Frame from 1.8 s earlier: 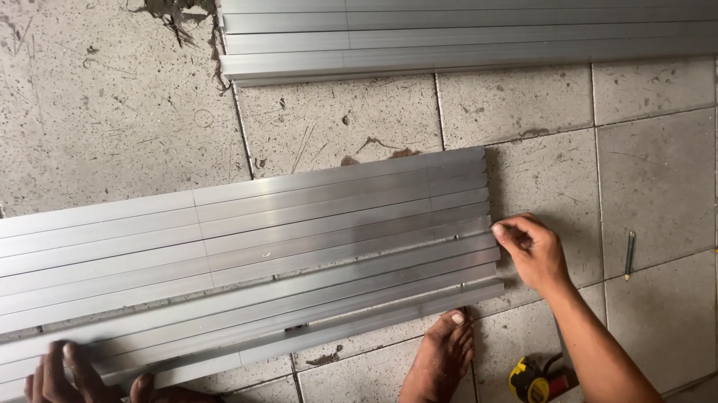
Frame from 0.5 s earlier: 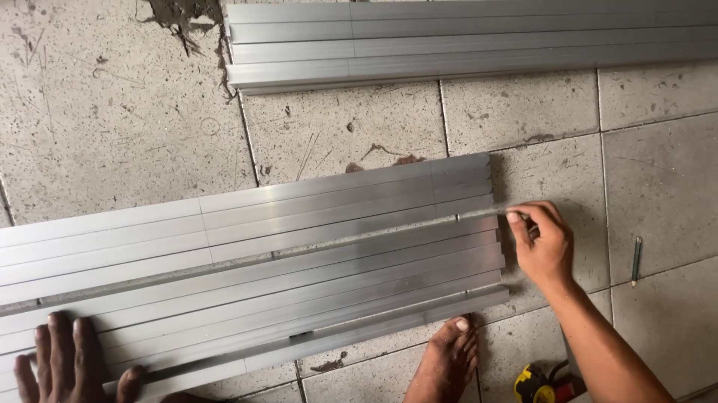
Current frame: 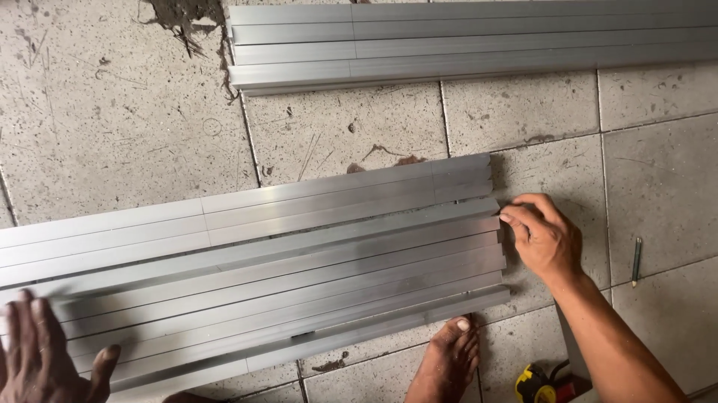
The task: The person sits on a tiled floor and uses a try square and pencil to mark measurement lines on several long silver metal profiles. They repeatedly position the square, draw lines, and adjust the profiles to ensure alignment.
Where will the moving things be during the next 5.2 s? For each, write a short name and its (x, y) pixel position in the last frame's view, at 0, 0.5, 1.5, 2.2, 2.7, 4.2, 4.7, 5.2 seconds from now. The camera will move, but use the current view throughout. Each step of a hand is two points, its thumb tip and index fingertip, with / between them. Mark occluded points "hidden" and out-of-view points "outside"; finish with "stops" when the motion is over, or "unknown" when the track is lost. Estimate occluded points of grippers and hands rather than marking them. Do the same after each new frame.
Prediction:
set of silver metal profiles: (224, 284) (224, 288) (227, 289) (229, 301) (196, 298) (216, 270) (191, 276) (209, 268)
try square with red handle: (570, 341) (570, 341) (570, 341) (570, 341) (570, 341) (576, 222) (414, 171) (275, 127)
left hand: (444, 354)/(475, 329) (453, 354)/(475, 329) (470, 323)/(481, 318) (463, 323)/(483, 322) (466, 326)/(474, 319) (284, 298)/(291, 281) (275, 302)/(283, 273) (339, 303)/(340, 254)
right hand: (506, 216)/(506, 212) (494, 193)/(495, 191) (509, 179)/(510, 176) (529, 204)/(536, 192) (504, 311)/(514, 297) (560, 261)/(559, 253) unknown

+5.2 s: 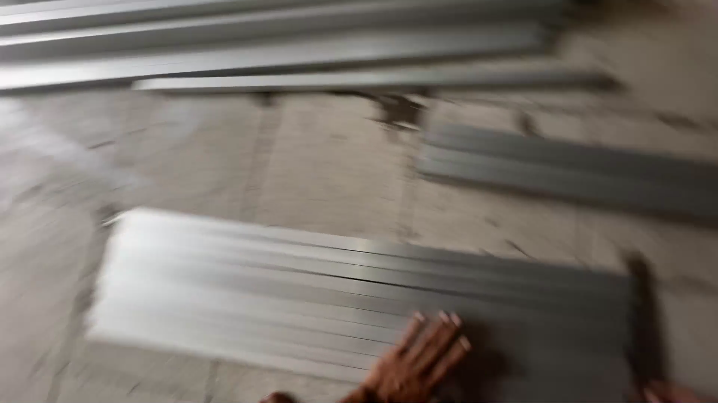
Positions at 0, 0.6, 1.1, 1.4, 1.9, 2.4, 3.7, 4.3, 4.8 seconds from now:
set of silver metal profiles: (353, 308) (398, 308) (402, 314) (397, 307) (384, 312) (399, 313) (332, 319) (404, 339) (421, 329)
try square with red handle: (438, 218) (704, 385) (708, 380) (698, 376) (694, 369) (700, 369) outside outside outside
left hand: (447, 389)/(467, 342) (548, 327)/(527, 269) outside/(573, 349) outside/(570, 354) outside/(608, 382) (506, 290)/(497, 235) (539, 316)/(490, 269) (530, 262)/(489, 266) (522, 297)/(508, 267)
right hand: (669, 375)/(650, 367) outside/(625, 400) outside/(624, 397) outside/(609, 393) outside/(605, 392) (615, 400)/(608, 393) (619, 397)/(625, 388) (606, 380)/(607, 373) (619, 396)/(613, 386)

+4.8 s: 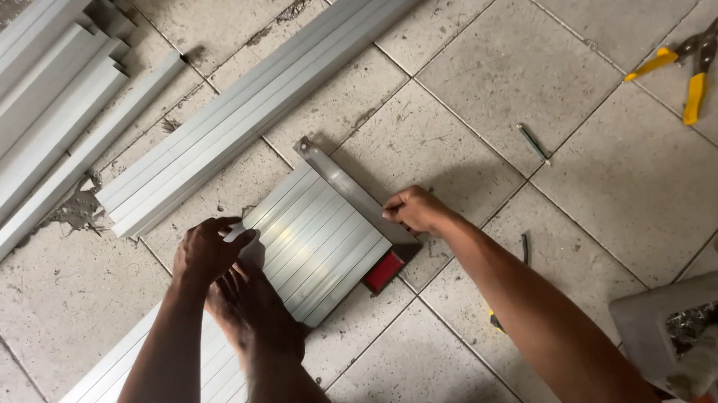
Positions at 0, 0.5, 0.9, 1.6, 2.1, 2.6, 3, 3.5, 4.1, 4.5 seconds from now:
set of silver metal profiles: (224, 325) (221, 322) (218, 323) (213, 333) (228, 308) (228, 307) (221, 316) (190, 356) (197, 360) (173, 385)
left hand: (252, 233)/(237, 222) (143, 288)/(119, 287) (179, 299)/(162, 272) (255, 286)/(217, 244) (251, 300)/(202, 261) (257, 290)/(215, 259) (278, 294)/(233, 251) (174, 308)/(144, 295) (178, 292)/(169, 293) (164, 298)/(167, 295)

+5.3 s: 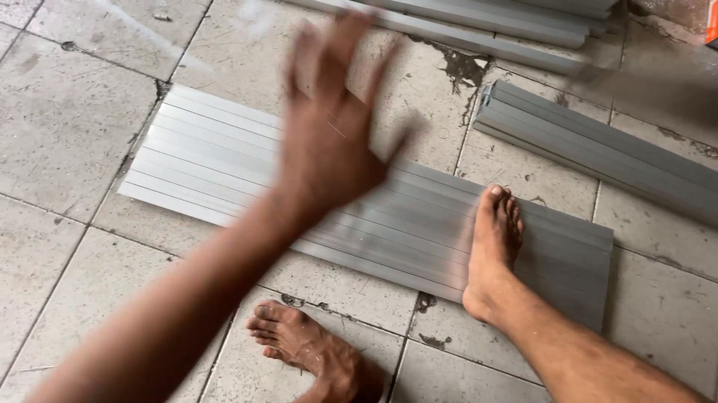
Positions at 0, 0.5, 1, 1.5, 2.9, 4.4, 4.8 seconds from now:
try square with red handle: (645, 95) (441, 217) (412, 206) (406, 211) stops
left hand: (423, 119)/(397, 36) (407, 300)/(393, 319) (382, 296)/(391, 311) (380, 285)/(386, 297) stops
right hand: (503, 191)/(495, 192) (479, 186)/(488, 183) (440, 153)/(433, 146) (432, 158)/(426, 150) (430, 156)/(423, 151) (433, 156)/(429, 157) (433, 157)/(428, 159)

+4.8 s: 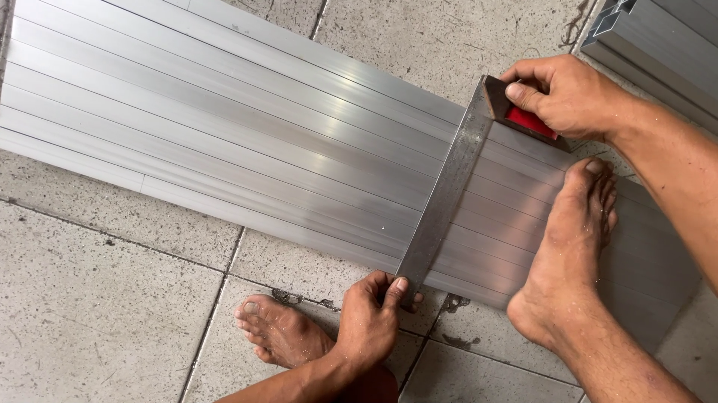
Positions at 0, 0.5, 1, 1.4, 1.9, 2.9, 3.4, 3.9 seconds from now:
right hand: (507, 90)/(496, 90) (505, 89)/(494, 95) (507, 89)/(496, 97) (506, 92)/(502, 101) stops

